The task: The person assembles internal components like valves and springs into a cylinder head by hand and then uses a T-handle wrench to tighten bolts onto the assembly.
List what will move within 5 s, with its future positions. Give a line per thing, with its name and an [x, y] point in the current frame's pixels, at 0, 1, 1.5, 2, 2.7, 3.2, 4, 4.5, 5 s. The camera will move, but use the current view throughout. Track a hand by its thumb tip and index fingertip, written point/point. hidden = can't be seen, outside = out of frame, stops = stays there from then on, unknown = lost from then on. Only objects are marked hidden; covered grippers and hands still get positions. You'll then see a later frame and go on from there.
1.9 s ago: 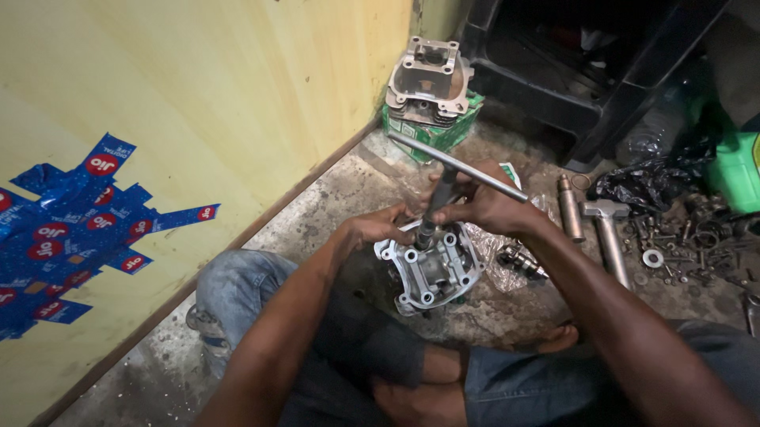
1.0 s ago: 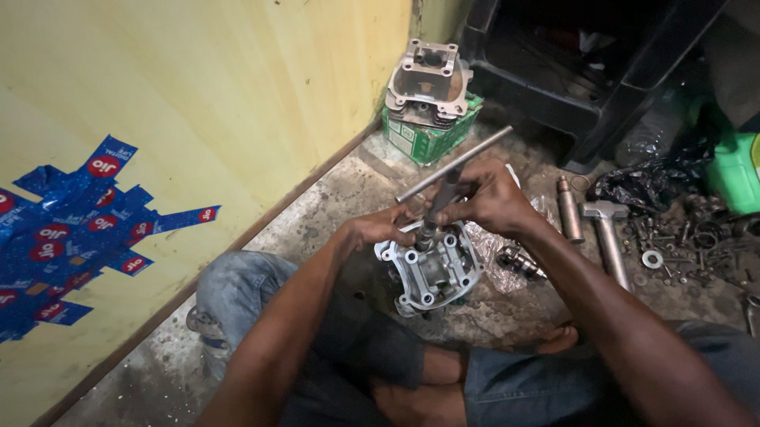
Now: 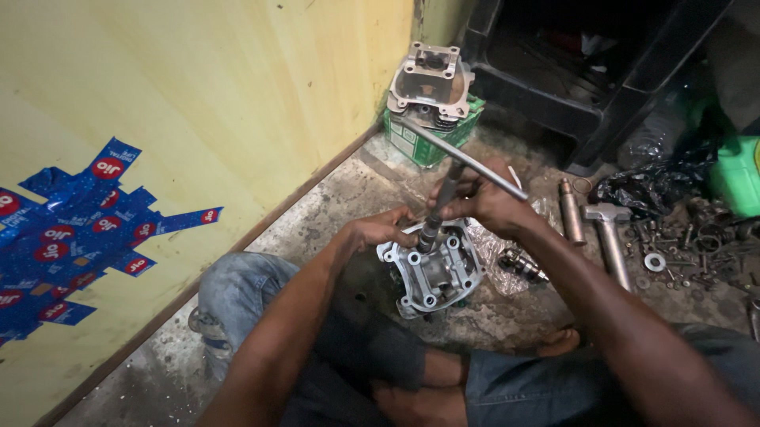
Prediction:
left hand: [416, 243]/[417, 225] [414, 235]/[416, 220] [415, 238]/[416, 220] [419, 249]/[441, 227] [419, 244]/[432, 232] [423, 242]/[432, 229] [423, 243]/[433, 231] [424, 241]/[435, 228] [425, 243]/[436, 225]
right hand: [442, 208]/[439, 190] [467, 154]/[435, 130] [442, 173]/[461, 154] [454, 174]/[467, 157] [442, 167]/[431, 148] [445, 158]/[424, 154] [438, 175]/[454, 156] [479, 165]/[420, 158] [472, 145]/[410, 152]

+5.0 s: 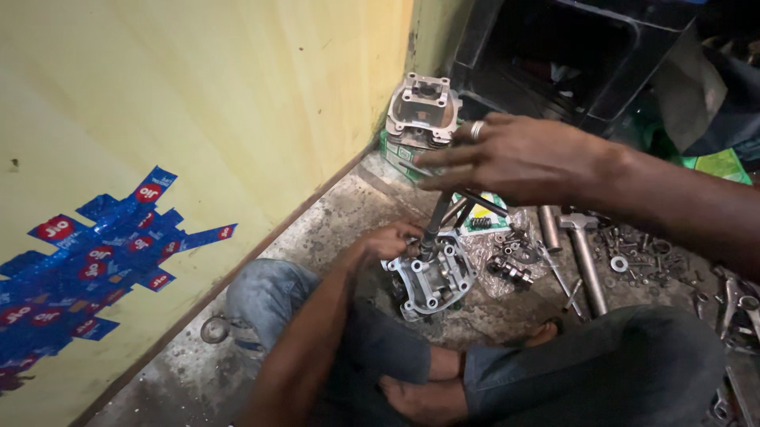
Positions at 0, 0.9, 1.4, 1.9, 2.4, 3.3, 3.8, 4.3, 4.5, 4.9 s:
right hand: [469, 171]/[416, 176] [468, 196]/[483, 173] [497, 190]/[431, 188] [463, 197]/[467, 175] [443, 189]/[423, 156] [457, 208]/[445, 170] [434, 192]/[475, 178] [426, 160]/[465, 179] [438, 166]/[443, 160] [494, 177]/[432, 174]

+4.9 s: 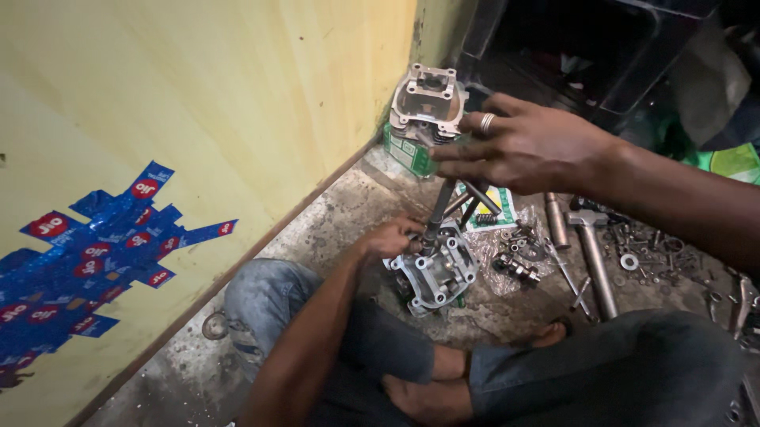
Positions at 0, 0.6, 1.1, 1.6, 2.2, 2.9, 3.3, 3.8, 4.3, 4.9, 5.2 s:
steel T-handle wrench: [448, 187] [453, 192] [452, 199] [448, 196] [448, 188] [454, 191] [446, 200] [445, 196] [442, 196] stops
right hand: [502, 175]/[438, 171] [496, 189]/[439, 181] [464, 198]/[467, 173] [444, 192]/[479, 179] [433, 167]/[427, 118] [455, 194]/[452, 167] [447, 199]/[460, 173] [429, 179]/[474, 189] [427, 166]/[474, 189] [428, 180]/[457, 184] [445, 171]/[457, 183]

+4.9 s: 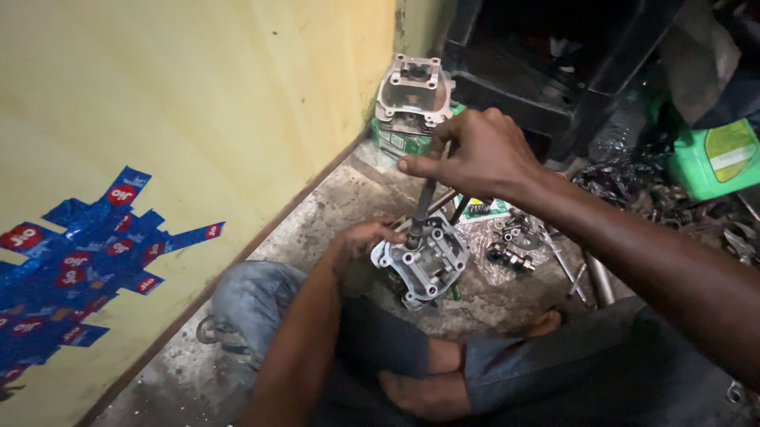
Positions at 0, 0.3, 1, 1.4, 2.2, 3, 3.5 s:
steel T-handle wrench: [430, 186] [428, 191] [398, 227] [402, 221] [423, 197] stops
left hand: [404, 239]/[417, 231] [401, 244]/[412, 233] [400, 242]/[408, 243] [403, 237]/[411, 235] [406, 232]/[405, 238] [400, 240]/[419, 215] [408, 248]/[416, 231]
right hand: [410, 170]/[442, 172] [429, 160]/[443, 172] [475, 271]/[485, 261] [493, 250]/[494, 239] [488, 251]/[487, 243] [437, 231]/[432, 224] [461, 216]/[448, 215]

